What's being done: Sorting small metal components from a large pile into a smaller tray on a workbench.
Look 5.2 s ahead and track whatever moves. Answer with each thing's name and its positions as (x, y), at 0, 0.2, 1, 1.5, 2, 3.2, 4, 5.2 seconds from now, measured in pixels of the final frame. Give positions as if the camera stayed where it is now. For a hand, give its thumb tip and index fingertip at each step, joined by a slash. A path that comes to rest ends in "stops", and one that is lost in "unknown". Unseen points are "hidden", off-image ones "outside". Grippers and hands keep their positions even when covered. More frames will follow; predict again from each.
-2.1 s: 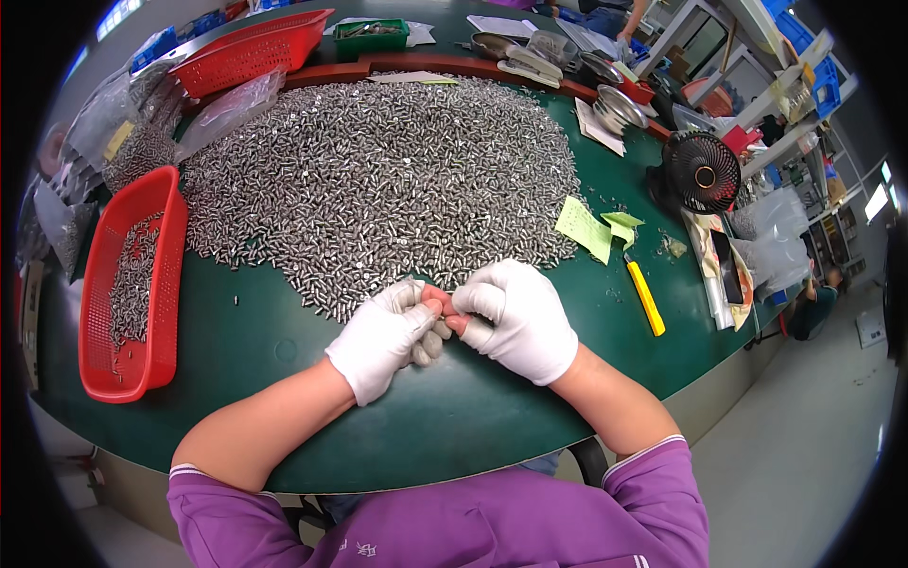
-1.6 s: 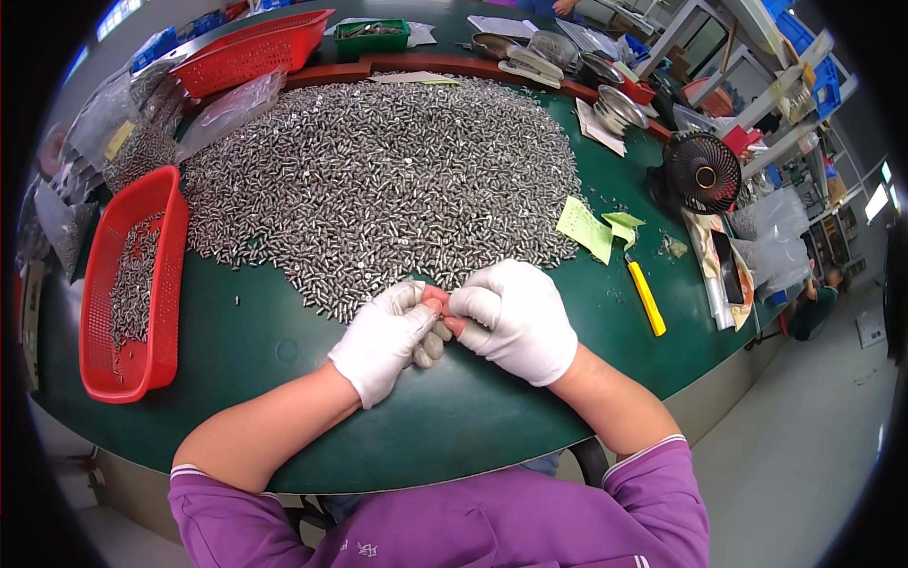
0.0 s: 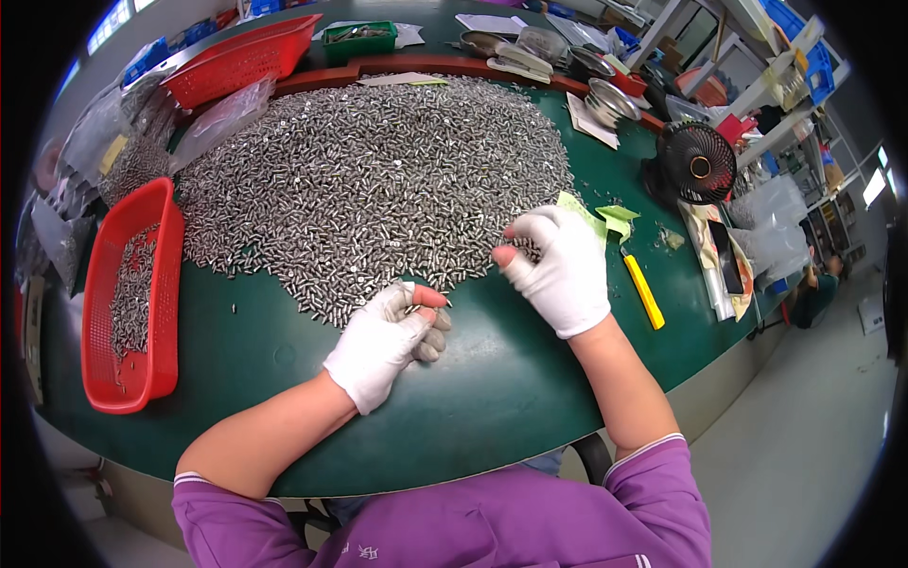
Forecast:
left hand: (433, 309)/(439, 301) (427, 301)/(435, 296) (437, 305)/(437, 303) (427, 298)/(434, 299) (435, 305)/(440, 307) (445, 316)/(446, 323) (432, 309)/(447, 312) (444, 309)/(447, 321)
right hand: (509, 248)/(516, 235) (477, 297)/(472, 290) (461, 295)/(457, 282) (461, 301)/(462, 289) (458, 300)/(460, 288) (453, 326)/(462, 304) (480, 283)/(479, 274) (467, 310)/(466, 291)

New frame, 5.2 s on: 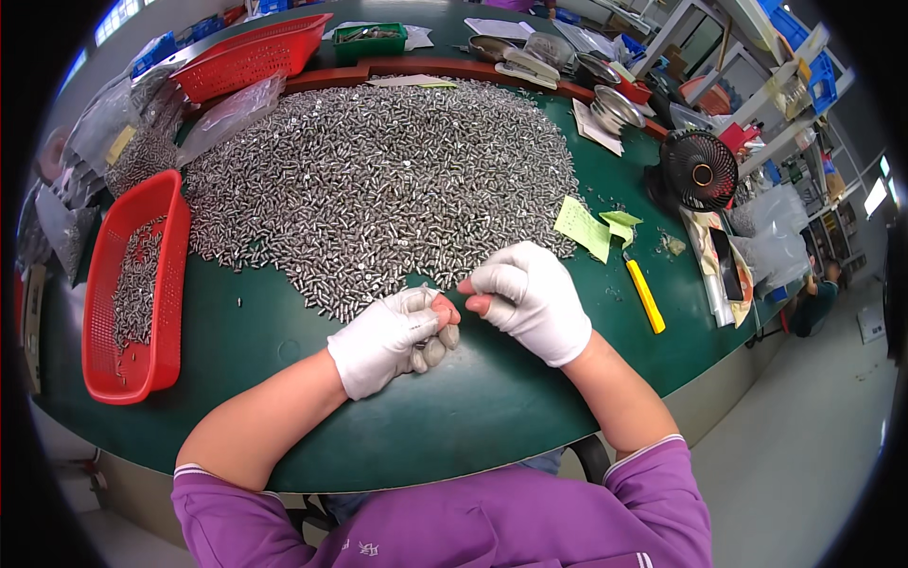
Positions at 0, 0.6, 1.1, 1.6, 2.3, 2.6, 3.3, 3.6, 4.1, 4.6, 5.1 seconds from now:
left hand: (449, 307)/(451, 319) (443, 301)/(453, 312) (451, 311)/(455, 307) (432, 290)/(450, 304) (440, 302)/(451, 305) (448, 311)/(450, 306) (432, 291)/(446, 304) (446, 311)/(447, 309) (434, 291)/(444, 310) (441, 307)/(448, 302) (441, 305)/(451, 308)
right hand: (471, 308)/(471, 290) (492, 279)/(492, 274) (459, 315)/(461, 300) (488, 277)/(481, 269) (482, 293)/(479, 284) (457, 314)/(455, 300) (475, 290)/(478, 282) (467, 309)/(472, 292) (480, 287)/(469, 277) (469, 294)/(473, 284) (474, 289)/(469, 277)

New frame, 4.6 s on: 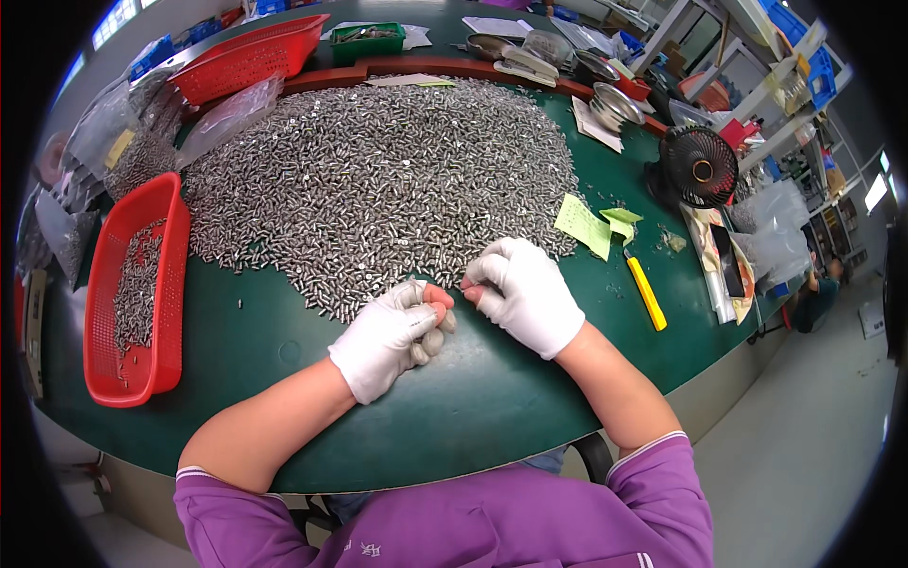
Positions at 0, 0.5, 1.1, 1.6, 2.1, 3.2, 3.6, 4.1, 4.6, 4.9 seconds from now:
left hand: (442, 307)/(449, 301) (442, 305)/(452, 307) (424, 286)/(440, 295) (449, 316)/(448, 315) (439, 294)/(453, 312) (435, 291)/(448, 303) (437, 296)/(444, 306) (444, 305)/(443, 311) (433, 296)/(443, 305) (448, 310)/(453, 303)
right hand: (470, 293)/(474, 283) (475, 288)/(469, 276) (470, 305)/(467, 292) (457, 317)/(458, 305) (471, 291)/(470, 281) (478, 277)/(478, 269) (468, 289)/(474, 281) (462, 301)/(462, 290) (469, 290)/(471, 280) (455, 311)/(460, 299)

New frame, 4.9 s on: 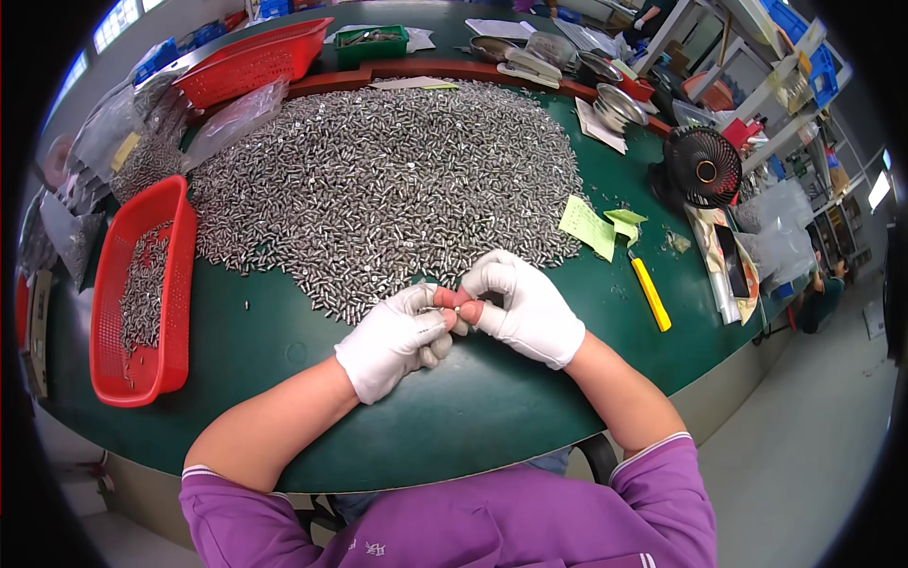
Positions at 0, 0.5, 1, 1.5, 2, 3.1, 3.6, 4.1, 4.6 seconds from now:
left hand: (453, 311)/(458, 304) (437, 294)/(449, 304) (436, 290)/(448, 305) (457, 314)/(458, 305) (436, 290)/(452, 303) (438, 294)/(450, 307) (443, 300)/(449, 307) (452, 312)/(453, 306) (423, 286)/(446, 296)
right hand: (460, 313)/(465, 300) (493, 268)/(493, 262) (493, 280)/(492, 276) (460, 313)/(458, 302) (509, 277)/(496, 275) (503, 274)/(499, 264) (503, 290)/(503, 286) (473, 297)/(470, 287) (485, 291)/(470, 284)

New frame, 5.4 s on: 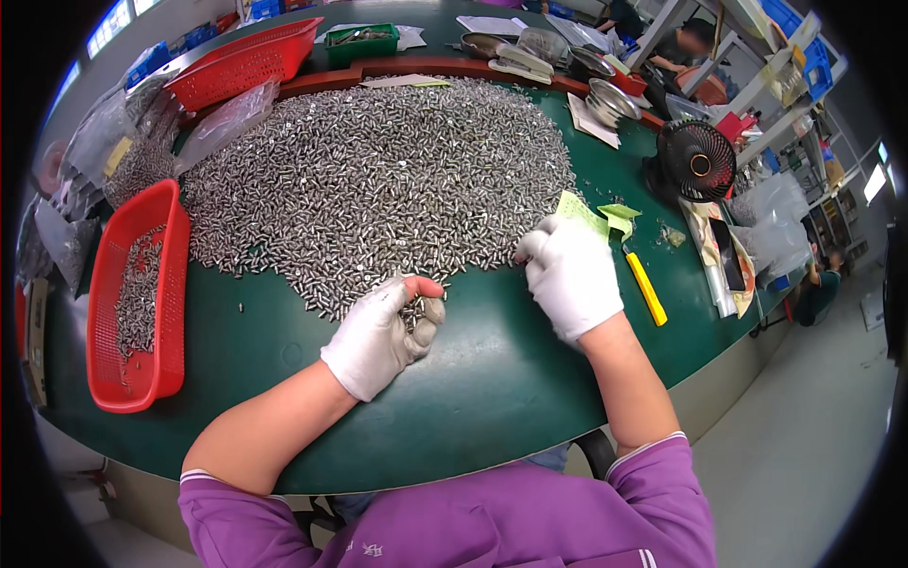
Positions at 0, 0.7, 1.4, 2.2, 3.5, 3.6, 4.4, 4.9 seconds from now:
handful of small metal pins: (411, 312) (415, 315) (416, 317) (422, 332) stops
left hand: (407, 280)/(432, 291) (416, 284)/(439, 293) (417, 281)/(435, 292) (438, 296)/(443, 308) (439, 293)/(451, 313) (438, 293)/(450, 311) (439, 296)/(447, 307) (448, 311)/(445, 303)
right hand: (529, 257)/(525, 257) (489, 278)/(471, 266) (484, 280)/(484, 274) (482, 279)/(479, 269) (474, 300)/(471, 292) (475, 301)/(474, 293) (486, 275)/(483, 265) (461, 303)/(464, 293)

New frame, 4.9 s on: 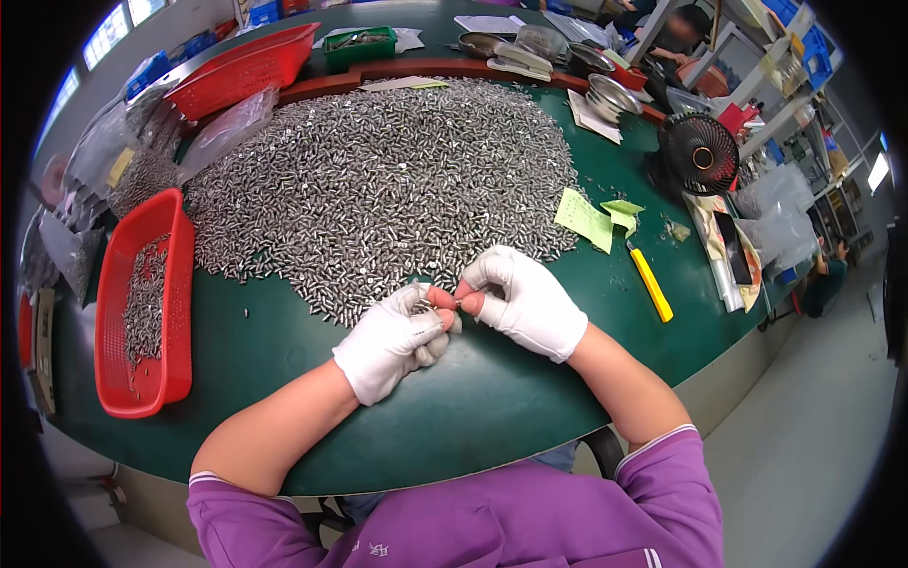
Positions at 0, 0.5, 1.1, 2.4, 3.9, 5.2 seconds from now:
left hand: (450, 313)/(447, 305) (440, 298)/(447, 302) (446, 310)/(450, 301) (447, 307)/(450, 310) (437, 295)/(448, 309) (423, 288)/(441, 299)
right hand: (463, 304)/(466, 294) (487, 271)/(484, 261) (460, 304)/(462, 294) (468, 299)/(469, 282) (480, 278)/(478, 267) (470, 296)/(473, 285)

